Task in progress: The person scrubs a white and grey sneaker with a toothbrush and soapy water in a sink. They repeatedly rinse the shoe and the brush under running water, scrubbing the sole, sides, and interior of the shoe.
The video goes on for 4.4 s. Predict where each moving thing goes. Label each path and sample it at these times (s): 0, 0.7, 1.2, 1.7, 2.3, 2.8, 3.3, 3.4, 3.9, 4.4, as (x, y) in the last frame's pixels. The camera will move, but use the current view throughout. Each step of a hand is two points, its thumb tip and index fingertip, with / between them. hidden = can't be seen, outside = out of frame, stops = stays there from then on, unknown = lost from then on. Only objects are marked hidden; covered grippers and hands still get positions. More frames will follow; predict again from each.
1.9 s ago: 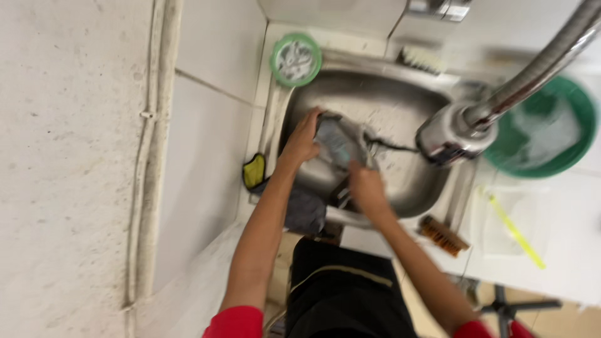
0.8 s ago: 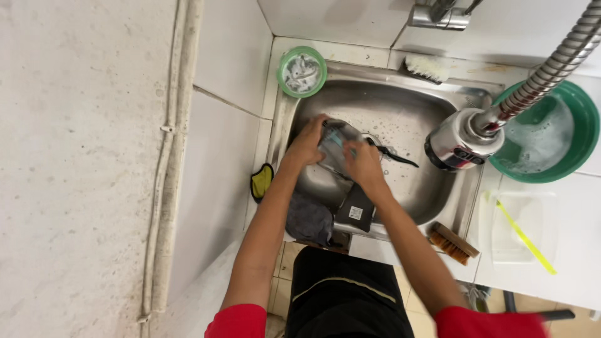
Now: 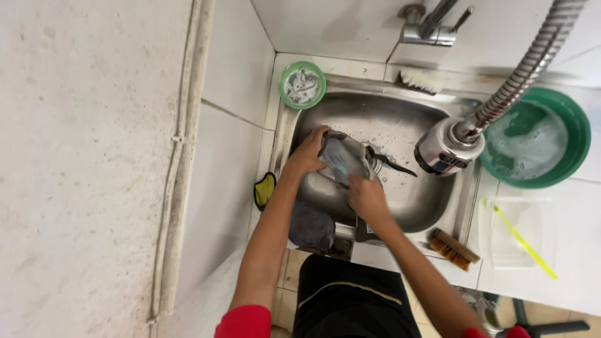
white and grey sneaker: (350, 169) (368, 186) (359, 175) (356, 165) (359, 164) (360, 149) (361, 136) (360, 135) (355, 132) (380, 153)
light blue brush with white bristles: (342, 171) (491, 174) (496, 159) (352, 195) (349, 188) (352, 179) (355, 174) (353, 172) hidden hidden
left hand: (330, 172)/(332, 132) (376, 159)/(381, 163) (341, 172)/(335, 178) (354, 162)/(324, 145) (339, 155)/(335, 150) (344, 143)/(341, 138) (355, 150)/(342, 144) (351, 148)/(340, 141) (359, 148)/(348, 138) (347, 153)/(337, 151)
right hand: (353, 188)/(349, 182) (494, 209)/(493, 191) (498, 190)/(498, 173) (364, 208)/(358, 203) (363, 206)/(354, 194) (364, 196)/(357, 187) (355, 177)/(355, 191) (359, 196)/(357, 209) (365, 197)/(363, 205) (371, 202)/(361, 203)

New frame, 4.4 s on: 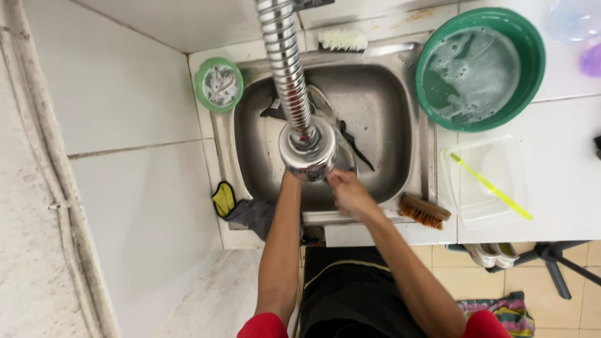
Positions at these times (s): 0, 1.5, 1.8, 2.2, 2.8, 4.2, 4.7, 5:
white and grey sneaker: (327, 127) (337, 151) (334, 142) (342, 154) (320, 193) (316, 203) (320, 197) (319, 197)
light blue brush with white bristles: hidden (328, 170) (350, 162) (467, 107) (344, 212) (350, 230) (363, 224) (356, 230)
left hand: (293, 136)/(282, 138) (308, 144)/(304, 138) (325, 142)/(320, 139) (320, 164)/(322, 163) (343, 226)/(343, 227) (342, 229)/(341, 237) (339, 221)/(333, 231) (346, 219)/(338, 225)
right hand: (330, 180)/(320, 185) (338, 182)/(334, 182) (365, 186)/(353, 173) (463, 149)/(465, 124) (359, 230)/(356, 229) (374, 257)/(361, 243) (384, 250)/(370, 230) (379, 260)/(366, 239)

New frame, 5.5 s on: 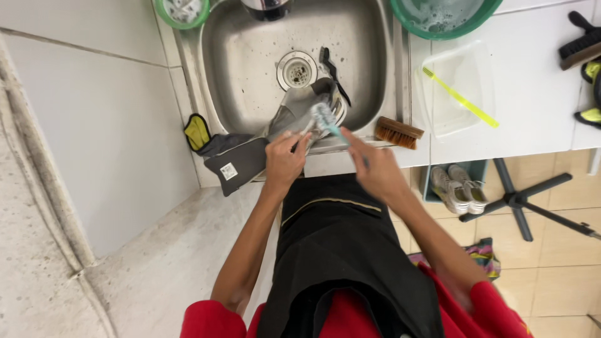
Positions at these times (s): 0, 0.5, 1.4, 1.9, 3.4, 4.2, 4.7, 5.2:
white and grey sneaker: (299, 120) (303, 126) (307, 128) (311, 128) (301, 127) (312, 146) (307, 142) (310, 138)
light blue brush with white bristles: (332, 127) (315, 147) (335, 133) (341, 146) (371, 88) (353, 146) (351, 144) (349, 133)
left hand: (313, 137)/(308, 148) (305, 145)/(303, 166) (319, 148)/(313, 149) (327, 154)/(322, 151) (314, 142)/(297, 144) (347, 160)/(344, 165) (340, 166)/(341, 155) (346, 157)/(346, 161)
right hand: (353, 157)/(341, 138) (340, 170)/(328, 154) (368, 163)/(354, 144) (364, 165)/(347, 147) (403, 125)/(381, 94) (376, 175)/(363, 154) (373, 159)/(374, 163) (365, 154)/(356, 139)

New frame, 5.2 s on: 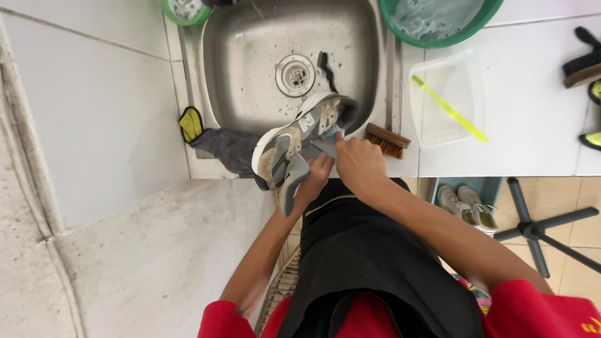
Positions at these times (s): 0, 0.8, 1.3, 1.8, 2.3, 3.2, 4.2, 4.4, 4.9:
white and grey sneaker: (299, 139) (298, 133) (304, 128) (305, 135) (314, 149) (304, 136) (301, 135) (307, 137) (296, 125)
light blue brush with white bristles: (334, 135) (336, 139) (345, 126) (335, 149) (335, 163) (344, 138) (339, 147) (354, 133) (355, 123)
left hand: (333, 161)/(333, 164) (327, 159)/(319, 159) (331, 147)/(334, 131) (337, 164)/(334, 167) (339, 175)/(337, 179) (336, 161)/(322, 176) (329, 171)/(331, 171) (327, 167)/(327, 171) (312, 135)/(305, 140)
right hand: (348, 157)/(342, 142) (343, 155)/(341, 153) (363, 147)/(354, 142) (351, 165)/(345, 162) (354, 187)/(346, 170) (361, 154)/(363, 158) (359, 165)/(356, 169) (371, 153)/(368, 155) (374, 145)/(364, 131)

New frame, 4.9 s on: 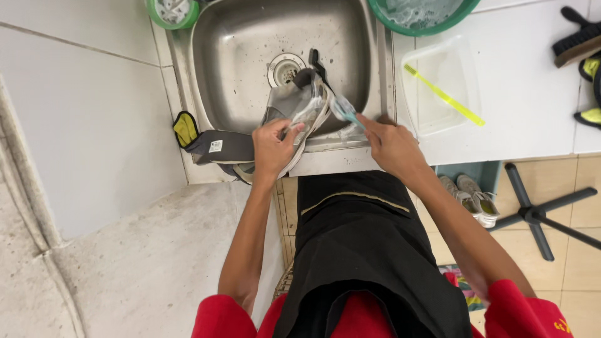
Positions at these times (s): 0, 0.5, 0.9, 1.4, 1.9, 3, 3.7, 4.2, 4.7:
white and grey sneaker: (291, 122) (291, 122) (292, 126) (288, 123) (267, 117) (196, 141) (204, 143) stops
light blue brush with white bristles: (350, 115) (301, 135) (314, 129) (345, 113) (349, 14) (283, 66) (265, 63) (258, 81) (278, 75)
left hand: (308, 130)/(300, 137) (293, 136)/(291, 148) (296, 143)/(292, 148) (323, 134)/(319, 138) (269, 128)/(252, 134) (178, 141)/(178, 132) (189, 144)/(187, 135) stops
right hand: (370, 137)/(359, 124) (329, 156)/(311, 139) (340, 153)/(328, 140) (367, 136)/(348, 116) (337, 30)/(335, 13) (279, 86)/(256, 48) (263, 45)/(241, 11) (234, 11)/(251, 35) (224, 35)/(240, 59)

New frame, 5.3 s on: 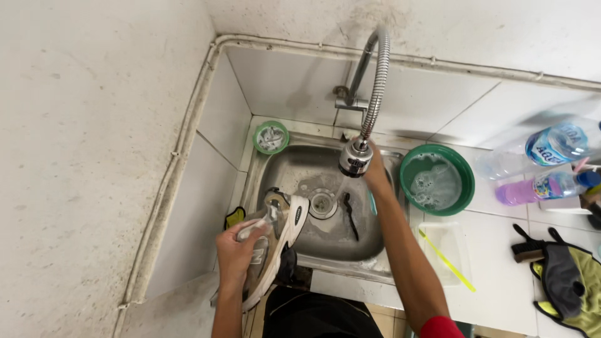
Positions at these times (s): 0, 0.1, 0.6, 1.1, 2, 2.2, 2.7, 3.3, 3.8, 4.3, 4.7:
white and grey sneaker: (270, 244) (272, 247) (299, 242) (330, 218) (336, 210) (339, 209) (338, 221) (330, 218) (337, 219) stops
light blue brush with white bristles: (371, 195) (365, 176) (369, 210) (393, 204) (432, 194) (433, 193) (430, 193) (307, 224) (310, 222) (312, 215) (307, 217)
left hand: (269, 231)/(263, 225) (281, 250)/(271, 230) (304, 243)/(309, 234) (320, 237)/(328, 237) (321, 228)/(318, 210) (316, 216)/(326, 202) (312, 247)/(309, 208) (309, 235)/(311, 202) (312, 235)/(316, 204) (312, 233)/(314, 203) (316, 231)/(317, 198)
right hand: (347, 152)/(350, 147) (350, 135)/(352, 132) (361, 179)/(357, 172) (335, 235)/(344, 231) (426, 211)/(440, 195) (428, 224)/(438, 201) (448, 216)/(442, 204) (324, 232)/(324, 241) (325, 234)/(327, 240) (324, 221)/(330, 231) (320, 228)/(322, 236)

